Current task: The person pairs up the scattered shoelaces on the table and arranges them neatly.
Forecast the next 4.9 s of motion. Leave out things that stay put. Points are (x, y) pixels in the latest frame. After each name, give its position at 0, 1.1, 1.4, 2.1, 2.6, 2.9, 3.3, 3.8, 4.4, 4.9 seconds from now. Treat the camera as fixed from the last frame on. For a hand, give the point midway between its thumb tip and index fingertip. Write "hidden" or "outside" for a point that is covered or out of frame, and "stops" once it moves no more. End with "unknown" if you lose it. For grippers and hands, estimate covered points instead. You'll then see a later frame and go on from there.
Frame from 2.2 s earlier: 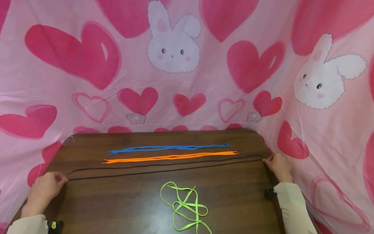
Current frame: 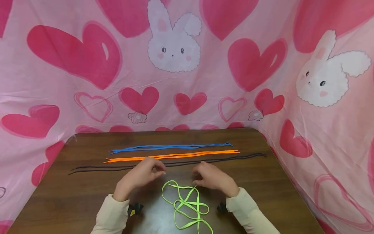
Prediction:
neon green shoelace: (189, 216) (188, 210) (186, 202) (185, 199) (188, 184) (188, 180) (187, 172) (181, 168) (177, 156) (163, 154)
left hand: (164, 175) (179, 184) (177, 193) (165, 183) (149, 162) (140, 155) (123, 146) (97, 140) (83, 141) (71, 145)
right hand: (194, 181) (181, 191) (179, 191) (185, 193) (190, 194) (193, 193) (201, 189) (210, 187) (234, 171) (243, 162)

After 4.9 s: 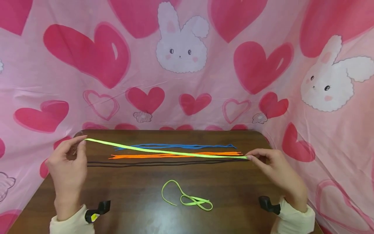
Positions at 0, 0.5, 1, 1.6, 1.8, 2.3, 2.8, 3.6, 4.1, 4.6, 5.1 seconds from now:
neon green shoelace: (168, 152) (172, 160) (173, 163) (175, 169) (176, 170) (177, 170) stops
neon green shoelace: (188, 198) (188, 198) (188, 198) (188, 198) (188, 198) (188, 198) (188, 198) (188, 198) (188, 198) (186, 195) (192, 184)
left hand: (81, 139) (88, 154) (94, 168) (101, 173) (102, 173) (105, 175) (106, 175) (142, 182) (174, 186) (172, 187) (175, 175)
right hand: (247, 162) (249, 164) (247, 166) (247, 169) (246, 170) (247, 168) (247, 169) (223, 176) (187, 198) (181, 199) (184, 191)

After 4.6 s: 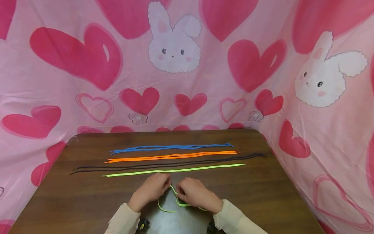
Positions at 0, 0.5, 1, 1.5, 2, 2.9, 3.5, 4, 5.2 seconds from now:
neon green shoelace: (177, 196) (180, 185) (187, 173) (191, 170) (188, 164) (183, 158) (181, 157) (178, 156) (175, 158)
left hand: (168, 187) (170, 175) (163, 166) (157, 169) (146, 162) (131, 158) (121, 157) (112, 155) (102, 161)
right hand: (178, 199) (180, 192) (198, 184) (213, 180) (224, 173) (236, 163) (245, 159) (251, 156) (252, 159)

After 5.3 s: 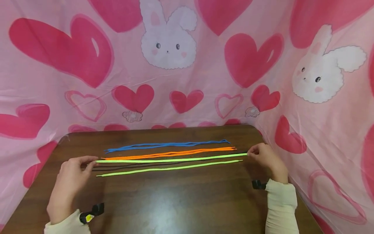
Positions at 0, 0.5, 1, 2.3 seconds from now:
neon green shoelace: (171, 160) (171, 164) (171, 168) (170, 169)
left hand: (94, 163) (93, 172) (93, 177) (95, 180)
right hand: (249, 157) (247, 162) (245, 165) (243, 166)

